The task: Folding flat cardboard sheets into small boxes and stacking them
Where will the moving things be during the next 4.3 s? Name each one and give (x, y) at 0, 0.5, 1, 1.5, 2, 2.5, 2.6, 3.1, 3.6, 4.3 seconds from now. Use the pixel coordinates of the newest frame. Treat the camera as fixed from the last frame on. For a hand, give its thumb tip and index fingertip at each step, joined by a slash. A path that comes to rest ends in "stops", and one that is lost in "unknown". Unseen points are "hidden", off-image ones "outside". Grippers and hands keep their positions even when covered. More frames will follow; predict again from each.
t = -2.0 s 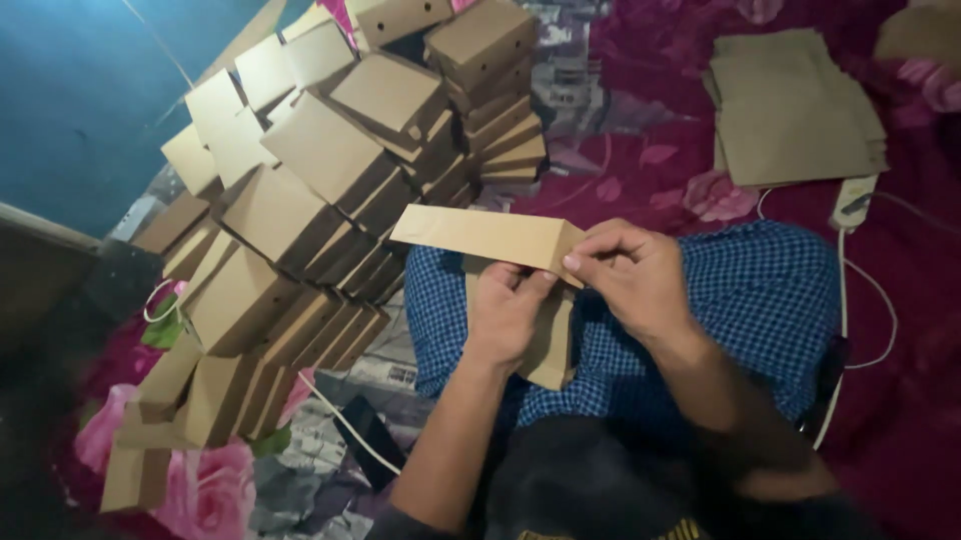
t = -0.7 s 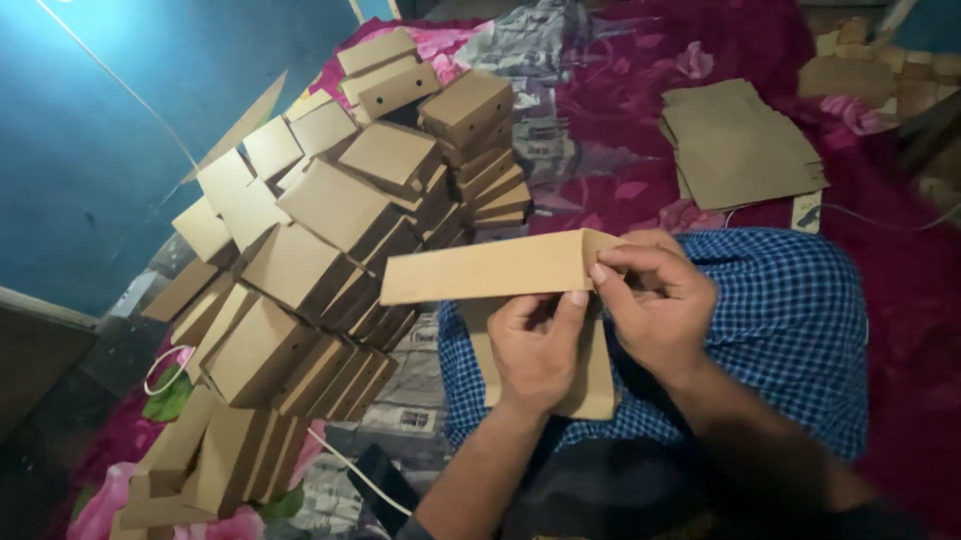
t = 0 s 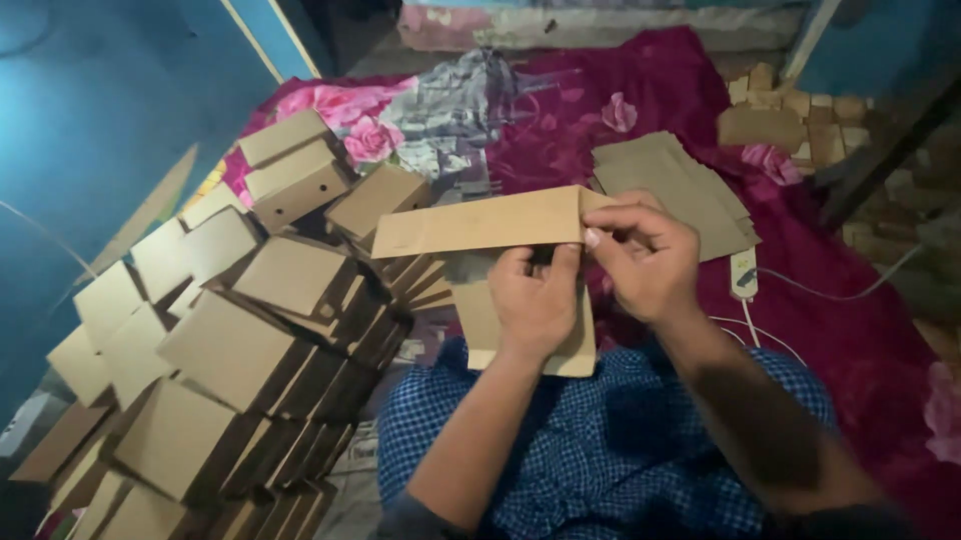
brown cardboard box blank: (508, 262) (512, 221) (507, 205) (493, 222) (493, 228) (488, 227) (487, 221) (473, 225) (490, 220) (490, 227)
left hand: (565, 245)/(564, 265) (551, 219)/(548, 212) (546, 214)/(550, 207) (537, 224)/(529, 207) (546, 240)/(539, 234) (537, 209)/(533, 217) (543, 209)/(536, 211) (543, 222)/(531, 218) (529, 214)/(529, 221) (548, 230)/(544, 232)
right hand: (585, 230)/(590, 213) (561, 217)/(566, 190) (556, 202)/(562, 176) (531, 214)/(543, 177) (539, 219)/(550, 181) (542, 223)/(542, 206) (547, 216)/(543, 200) (548, 212)/(547, 205) (546, 213)/(552, 215) (552, 213)/(562, 199)

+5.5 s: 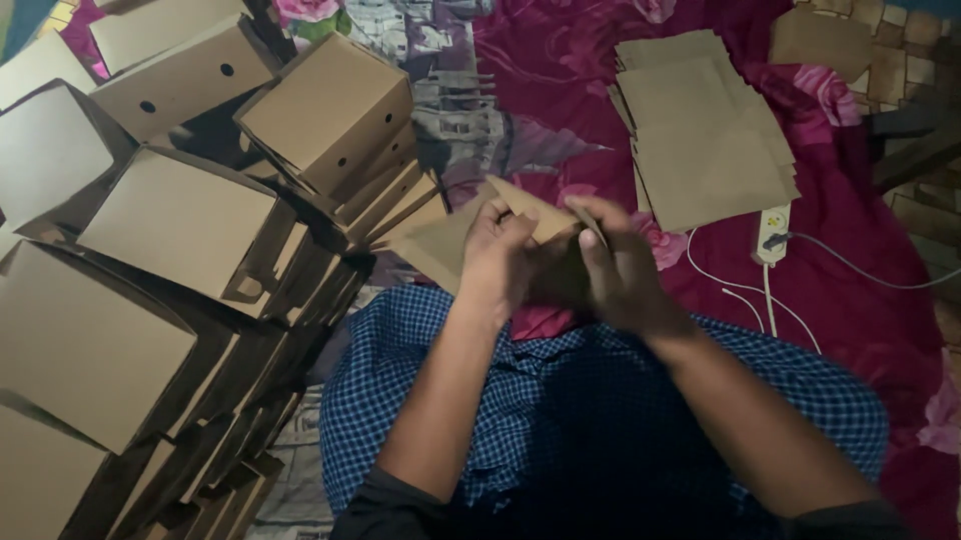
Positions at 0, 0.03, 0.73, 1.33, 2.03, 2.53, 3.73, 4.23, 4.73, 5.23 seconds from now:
brown cardboard box blank: (510, 243) (511, 239) (549, 238) (530, 203) (537, 197) (533, 200) (533, 199) (546, 199) (556, 206) (526, 246)
left hand: (543, 205)/(529, 195) (541, 205)/(527, 193) (523, 207)/(518, 186) (569, 228)/(557, 208) (570, 229)/(555, 194) (578, 236)/(566, 197) (572, 245)/(552, 203) (575, 243)/(567, 214) (588, 251)/(600, 244) (572, 226)/(567, 239)
right hand: (586, 227)/(568, 195) (585, 228)/(569, 194) (557, 282)/(552, 281) (593, 220)/(600, 223) (609, 222)/(619, 185) (614, 215)/(590, 207) (602, 234)/(596, 217) (603, 230)/(605, 208) (607, 218)/(628, 175) (613, 209)/(593, 208)

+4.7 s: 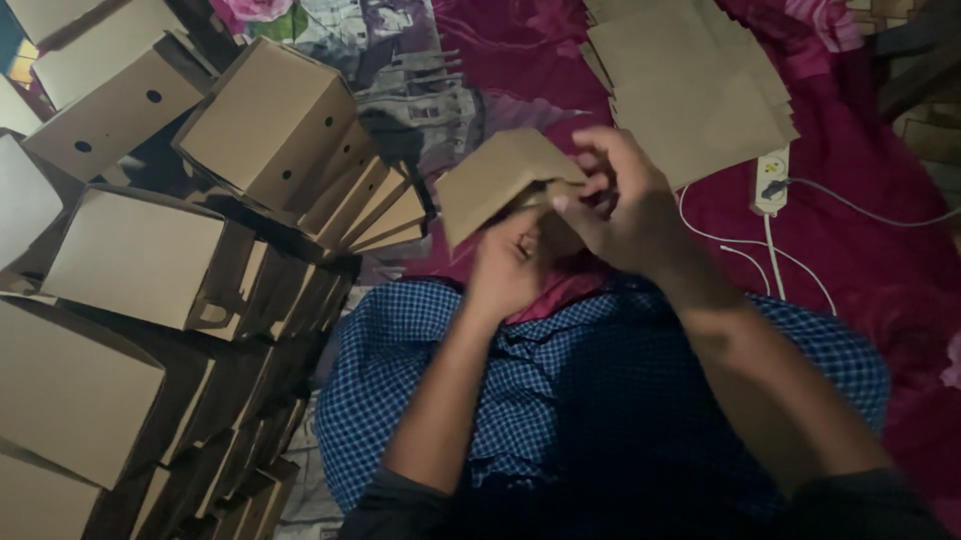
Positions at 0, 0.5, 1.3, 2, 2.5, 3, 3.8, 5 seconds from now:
brown cardboard box blank: (510, 187) (485, 233) (495, 226) (490, 233) (490, 235) (489, 237) (480, 238) (489, 215)
left hand: (551, 230)/(563, 221) (533, 206)/(531, 219) (523, 208)/(535, 190) (510, 217)/(511, 209) (519, 215)/(519, 208) (525, 214)/(525, 208) (535, 208)/(528, 206) (542, 191)/(536, 201)
right hand: (563, 194)/(579, 145) (566, 185)/(546, 186) (551, 199)/(552, 160) (550, 195)/(551, 162) (550, 195)/(547, 190) (551, 190)/(547, 186) stops

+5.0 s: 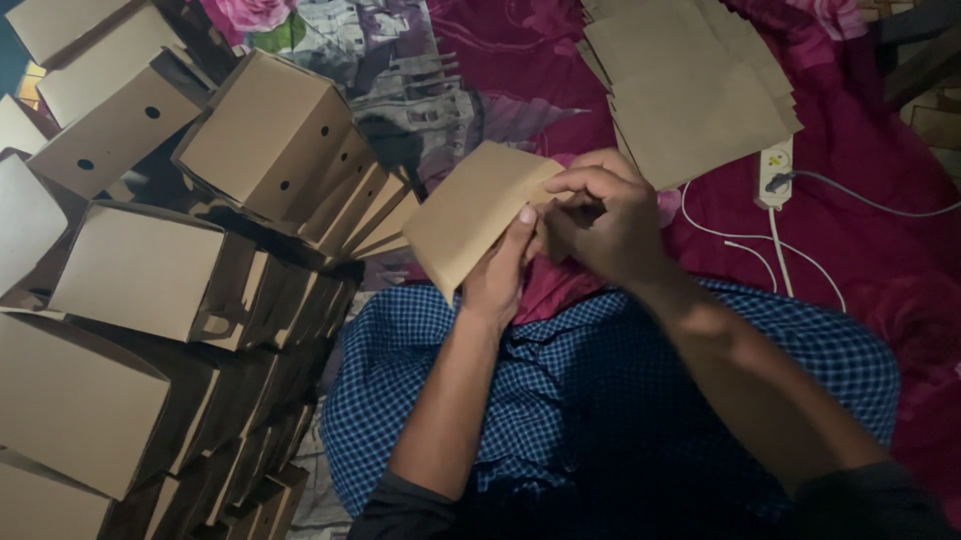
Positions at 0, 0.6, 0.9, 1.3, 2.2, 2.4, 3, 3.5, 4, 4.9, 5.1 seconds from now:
brown cardboard box blank: (486, 218) (567, 193) (570, 193) (525, 157) (527, 195) (530, 184) (554, 188) (573, 175) stops
left hand: (539, 192)/(534, 202) (582, 286)/(551, 243) (522, 238)/(525, 224) (467, 220)/(453, 186) (478, 226)/(469, 196) (481, 237)/(458, 200) (512, 236)/(505, 205) (542, 248)/(533, 215) (544, 249)/(533, 227) (525, 235)/(525, 232) (527, 234)/(527, 231)
right hand: (552, 200)/(548, 182) (657, 138)/(635, 103) (646, 164)/(616, 123) (583, 182)/(588, 139) (554, 220)/(559, 183) (569, 202)/(576, 169) (556, 233)/(560, 215) (550, 220)/(548, 213) (550, 229)/(554, 205) (542, 234)/(547, 197) (541, 233)/(547, 196)

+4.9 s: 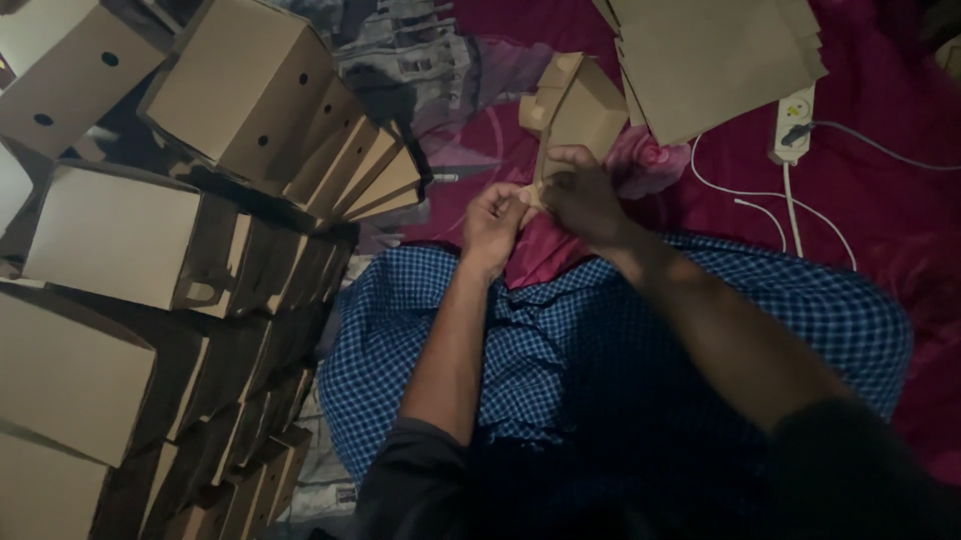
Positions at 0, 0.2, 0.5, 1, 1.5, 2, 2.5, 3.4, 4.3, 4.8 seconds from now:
brown cardboard box blank: (572, 127) (570, 129) (571, 128) (568, 130) (570, 130) (566, 128) (565, 125) (541, 145) (542, 167) (542, 176)
left hand: (526, 194)/(525, 191) (527, 193)/(527, 190) (523, 196)/(521, 195) (522, 199)/(520, 197) (525, 197)/(525, 191) (514, 186)/(515, 175) (531, 187)/(525, 161) (500, 183)/(495, 162) (490, 184)/(484, 148) (492, 188)/(485, 159)
right hand: (543, 193)/(548, 153) (542, 192)/(548, 152) (544, 188)/(554, 150) (539, 193)/(550, 150) (537, 193)/(549, 152) (547, 184)/(547, 144) (543, 177)/(551, 127) (590, 161)/(605, 137) (594, 151)/(589, 132) (591, 159)/(580, 139)

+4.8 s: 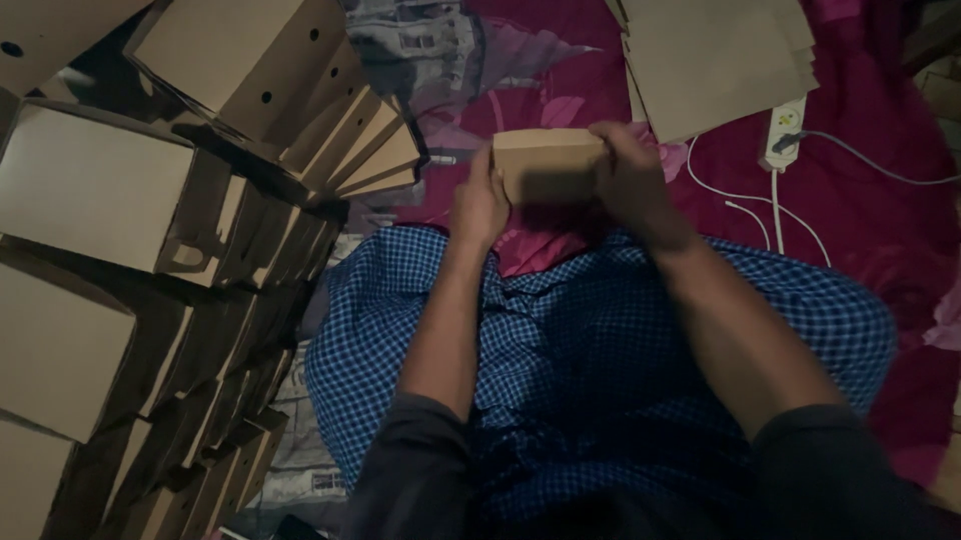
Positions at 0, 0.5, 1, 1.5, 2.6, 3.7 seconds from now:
brown cardboard box blank: (548, 165) (538, 180) (543, 187) (541, 188) (540, 185) (545, 181)
left hand: (497, 173)/(491, 143) (486, 183)/(492, 186) (498, 185)/(502, 160) (493, 177)/(504, 164) (493, 161)/(507, 151) (498, 147)/(497, 144)
right hand: (598, 151)/(589, 129) (581, 168)/(584, 140) (576, 174)/(581, 166) (572, 180)/(581, 170) (582, 169)/(588, 157) (587, 145)/(582, 137)

